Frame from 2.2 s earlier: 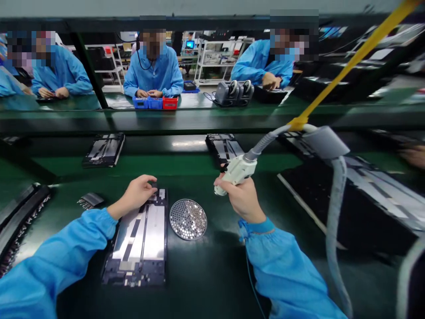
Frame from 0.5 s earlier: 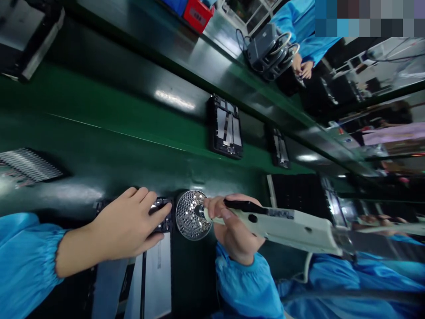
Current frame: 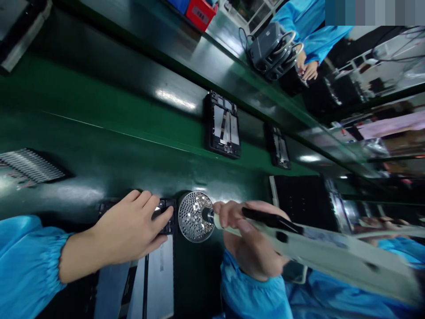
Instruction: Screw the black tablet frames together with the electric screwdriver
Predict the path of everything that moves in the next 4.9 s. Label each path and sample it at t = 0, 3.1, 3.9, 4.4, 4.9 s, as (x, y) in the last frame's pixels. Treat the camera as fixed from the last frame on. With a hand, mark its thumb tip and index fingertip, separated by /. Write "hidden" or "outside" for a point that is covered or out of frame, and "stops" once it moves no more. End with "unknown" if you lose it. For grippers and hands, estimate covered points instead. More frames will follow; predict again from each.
white electric screwdriver: (309, 248) hidden (306, 241) (292, 246) (284, 249)
left hand: (165, 234)/(169, 208) (160, 226)/(164, 204) (163, 232)/(169, 206) (165, 233)/(170, 207) (166, 235)/(170, 207)

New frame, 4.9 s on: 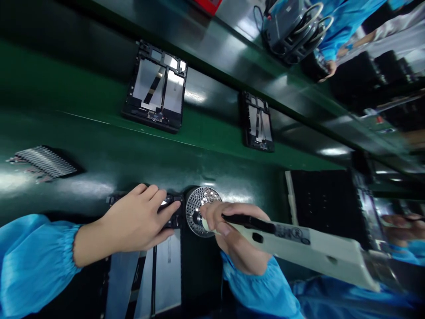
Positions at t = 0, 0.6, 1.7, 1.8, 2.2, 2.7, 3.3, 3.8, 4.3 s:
white electric screwdriver: (296, 245) (275, 274) (252, 262) (244, 258) (246, 258) (262, 268) (316, 202) (343, 169) (327, 166)
left hand: (172, 228)/(177, 202) (172, 230)/(173, 203) (174, 231)/(172, 204) (174, 230)/(172, 205) (174, 229)/(172, 205) (173, 231)/(171, 204) (163, 214)/(170, 207) unknown
right hand: (218, 224)/(226, 213) (204, 236)/(211, 223) (196, 232)/(196, 225) (194, 232)/(192, 228) (194, 232)/(194, 221) (193, 230)/(201, 224) unknown

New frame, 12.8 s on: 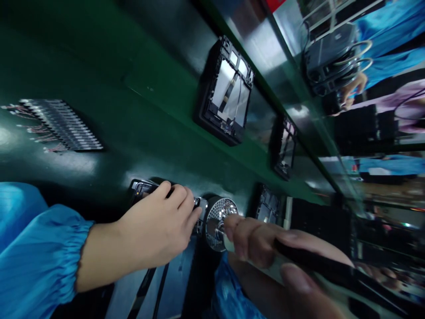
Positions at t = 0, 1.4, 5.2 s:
white electric screwdriver: hidden (326, 275) (355, 269)
left hand: (192, 230)/(194, 206) (191, 230)/(197, 205) (92, 209)/(86, 172)

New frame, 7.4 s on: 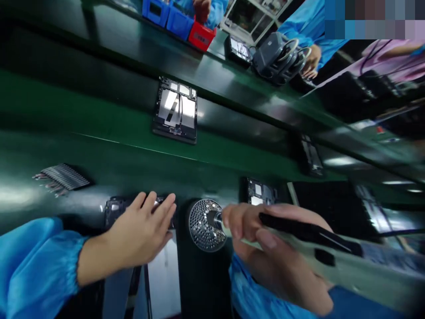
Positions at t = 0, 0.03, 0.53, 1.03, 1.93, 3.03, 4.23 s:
white electric screwdriver: (339, 261) (330, 261) (229, 217) (250, 224) (293, 238) (303, 238) hidden
left hand: (171, 229)/(175, 204) (172, 232)/(176, 207) (175, 237)/(177, 214) (177, 238)/(179, 213) (176, 236)/(177, 213) (174, 237)/(179, 210) (176, 240)/(180, 209)
right hand: (259, 225)/(276, 210) (249, 225)/(264, 209) (205, 215)/(198, 193) unknown

